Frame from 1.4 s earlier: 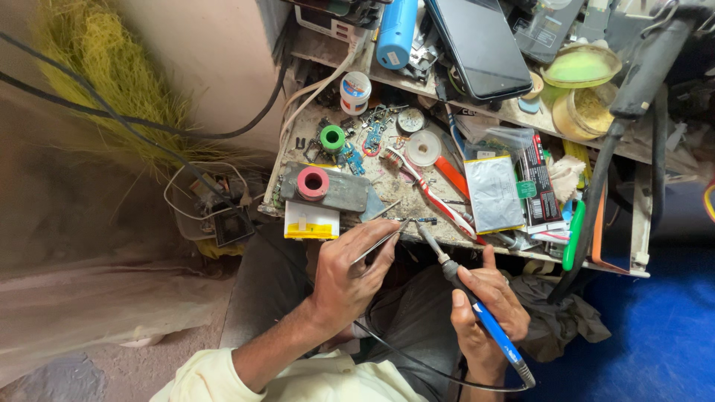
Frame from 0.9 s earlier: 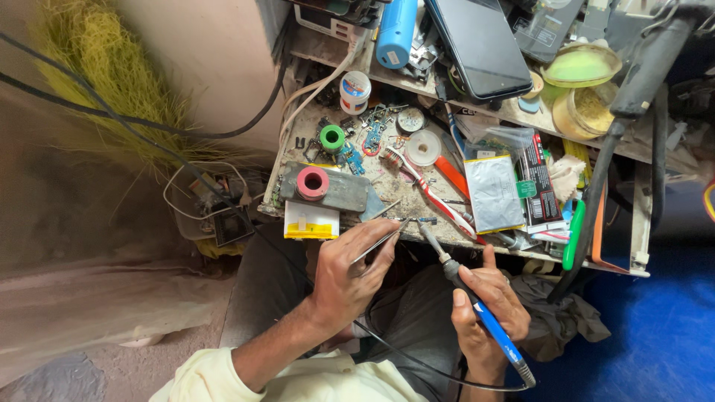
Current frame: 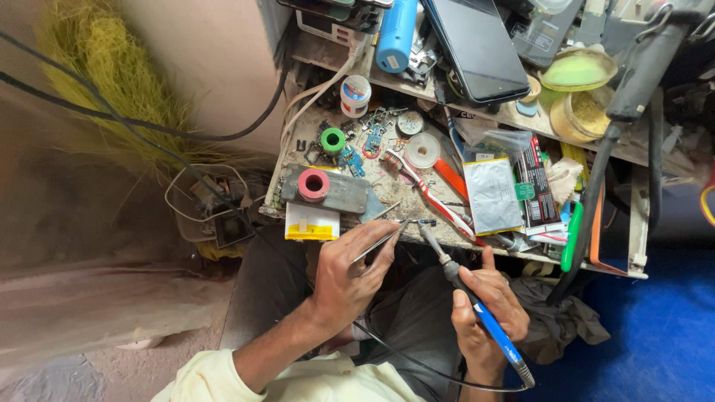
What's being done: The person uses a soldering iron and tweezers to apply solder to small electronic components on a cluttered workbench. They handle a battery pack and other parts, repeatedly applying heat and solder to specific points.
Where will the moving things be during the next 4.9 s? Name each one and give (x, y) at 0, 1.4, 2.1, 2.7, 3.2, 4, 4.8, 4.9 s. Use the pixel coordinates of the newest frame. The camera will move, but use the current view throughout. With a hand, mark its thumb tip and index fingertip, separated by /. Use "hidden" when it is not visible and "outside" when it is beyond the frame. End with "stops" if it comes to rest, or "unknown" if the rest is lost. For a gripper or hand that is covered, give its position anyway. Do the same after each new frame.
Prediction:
blue soldering iron: (475, 304) (493, 281) (462, 207) (462, 213) (466, 219) (467, 224) (428, 199) (427, 197)
metal tweezers: (379, 242) (366, 108) (377, 108) (387, 114) (390, 112) (373, 102) (379, 100) (379, 100)
left hand: (392, 241)/(391, 225) (388, 122)/(391, 104) (390, 120)/(389, 100) (397, 124)/(399, 108) (397, 123)/(400, 108) (392, 115)/(396, 104) (395, 109)/(394, 98) (395, 108)/(394, 97)
right hand: (460, 291)/(464, 269) (474, 265)/(487, 241) (448, 190)/(462, 173) (449, 202)/(464, 184) (453, 205)/(468, 190) (454, 209)/(467, 192) (418, 191)/(431, 171) (418, 190)/(428, 171)

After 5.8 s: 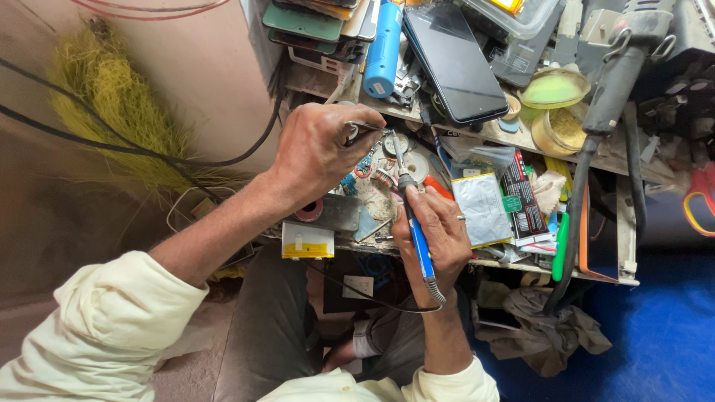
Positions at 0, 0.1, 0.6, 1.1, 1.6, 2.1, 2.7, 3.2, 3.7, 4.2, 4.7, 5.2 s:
blue soldering iron: (413, 214) (413, 214) (424, 218) (425, 204) (426, 205) (435, 206) (434, 206) (439, 205) stops
metal tweezers: (364, 125) (364, 125) (354, 119) (348, 141) (342, 140) (337, 140) (333, 141) (325, 151) stops
left hand: (381, 134)/(380, 125) (380, 133)/(379, 123) (367, 131)/(366, 115) (363, 153)/(360, 136) (357, 151)/(354, 137) (353, 153)/(352, 136) (351, 153)/(349, 137) (347, 161)/(343, 143) stops
right hand: (404, 209)/(412, 190) (405, 209)/(413, 190) (410, 204)/(421, 187) (410, 193)/(419, 178) (410, 194)/(420, 179) (419, 193)/(428, 177) (418, 193)/(428, 177) (426, 192)/(432, 177) stops

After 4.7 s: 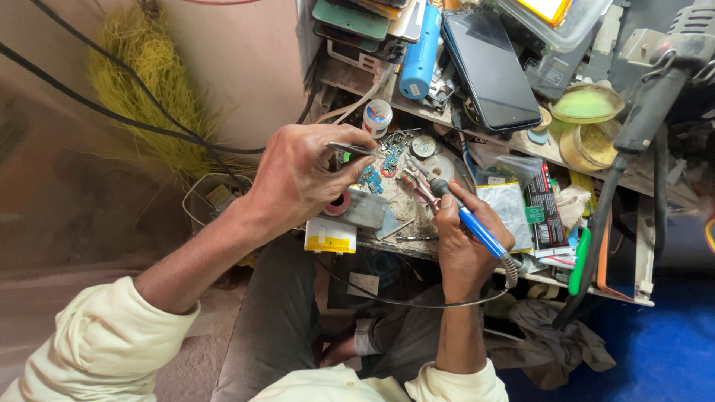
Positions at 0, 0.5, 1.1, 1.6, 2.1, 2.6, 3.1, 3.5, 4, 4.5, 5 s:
blue soldering iron: (461, 212) (463, 212) (447, 302) (394, 286) (386, 297) (382, 305) (389, 304) (386, 308) (379, 310) (383, 306) (379, 299)
metal tweezers: (353, 148) (351, 149) (369, 240) (380, 299) (371, 300) (366, 300) (383, 306) (382, 309) (374, 295) (374, 296) (380, 303)
orange utility knife: (458, 191) (458, 191) (458, 191) (458, 191) (482, 173) (494, 186) (563, 222) (481, 282) (452, 256) (454, 259) (476, 253)
left hand: (372, 164)/(372, 144) (372, 163)/(372, 142) (399, 298)/(410, 290) (395, 305)/(388, 316) (384, 308)/(381, 333) (385, 310)/(374, 336) (392, 323)/(394, 318) (386, 318)/(382, 318) (380, 304)/(392, 325) (383, 307)/(392, 322) (376, 313)/(380, 297)
right hand: (449, 198)/(454, 184) (449, 198)/(454, 184) (441, 300)/(454, 276) (478, 238)/(478, 221) (484, 182)/(494, 180) (500, 176)/(506, 173) (580, 222)/(571, 208) (474, 286)/(482, 274) (461, 268)/(465, 248) (475, 267)/(476, 245) (476, 269)/(482, 246)

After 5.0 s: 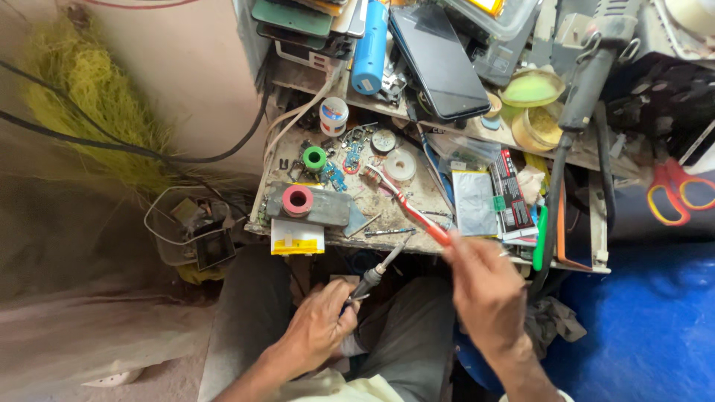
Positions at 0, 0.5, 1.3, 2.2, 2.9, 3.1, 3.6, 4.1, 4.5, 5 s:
blue soldering iron: (355, 295) (351, 302) (360, 314) (442, 279) (443, 199) (440, 198) (449, 201) (492, 290) (466, 294) (462, 293)
metal tweezers: (356, 299) (344, 284) (347, 314) hidden (256, 255) (262, 253) (267, 254) (342, 261) (341, 256) (345, 256)
orange utility knife: (444, 239) (430, 238) (472, 171) (475, 192) stops
left hand: (354, 309)/(357, 293) (348, 294)/(355, 316) (356, 324)/(366, 322) (350, 281)/(367, 257) (246, 257)/(281, 236) (254, 258)/(287, 238) (258, 258)/(291, 238) (358, 264)/(351, 247) (359, 254)/(351, 240) (362, 256)/(356, 241)
right hand: (446, 254)/(448, 232) (435, 254)/(439, 233) (475, 182)/(482, 169) (426, 260)/(444, 245) (425, 173)/(428, 172) (420, 172)/(424, 171) (431, 172)/(432, 171) (480, 262)/(473, 261) (450, 269)/(448, 265) (441, 268)/(441, 264)

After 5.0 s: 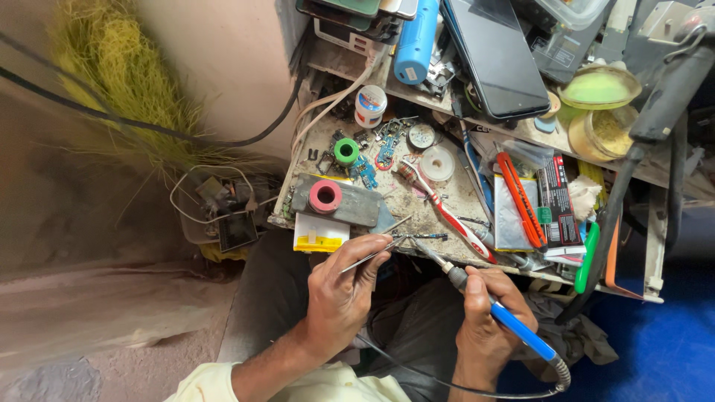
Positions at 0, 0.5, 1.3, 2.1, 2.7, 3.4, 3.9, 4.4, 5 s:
blue soldering iron: (492, 306) (488, 306) (485, 308) (487, 311) (486, 311) (488, 311) (494, 311) (535, 321) (476, 315)
metal tweezers: (370, 256) (370, 255) (369, 258) (368, 259) (367, 260) (367, 259) (366, 258) (357, 264) (444, 333)
right hand: (472, 277)/(472, 272) (467, 279)/(468, 272) (465, 282)/(468, 274) (466, 284)/(470, 277) (467, 284)/(471, 278) (467, 283)/(471, 277) (474, 284)/(476, 278) (524, 297)/(521, 286) (434, 306)/(469, 285)

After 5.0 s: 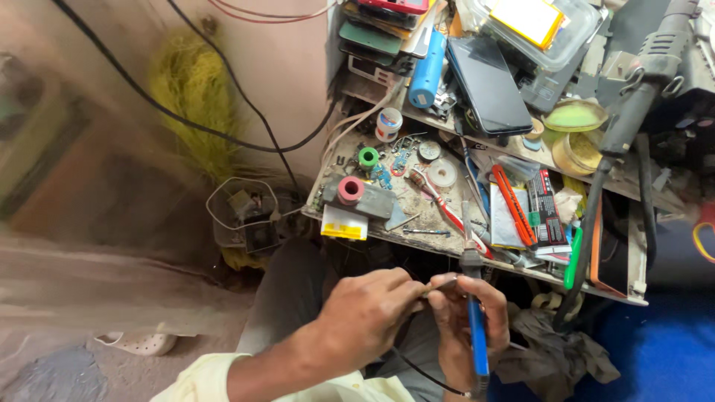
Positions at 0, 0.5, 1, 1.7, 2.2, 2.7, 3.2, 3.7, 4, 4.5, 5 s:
blue soldering iron: (475, 304) (563, 254) (520, 240) (502, 236) (420, 220) (493, 205) (528, 246) (537, 249) (562, 270) (580, 298) (518, 273)
metal tweezers: (445, 284) (508, 203) (469, 203) stops
grey block with pink spool: (359, 194) (359, 194) (359, 194) (361, 198) (364, 192) (415, 174) (418, 173) (443, 175) (489, 183) (529, 204) (528, 200)
left hand: (420, 305)/(424, 288) outside/(472, 400) unknown
right hand: (438, 296)/(469, 278) (531, 231)/(559, 234) (503, 230)/(518, 222) (475, 225)/(497, 216) (392, 227)/(402, 202) (437, 207)/(471, 185) (471, 232)/(510, 223) (493, 233)/(516, 232) (521, 243)/(544, 246) (540, 264)/(562, 273) (481, 252)/(498, 249)

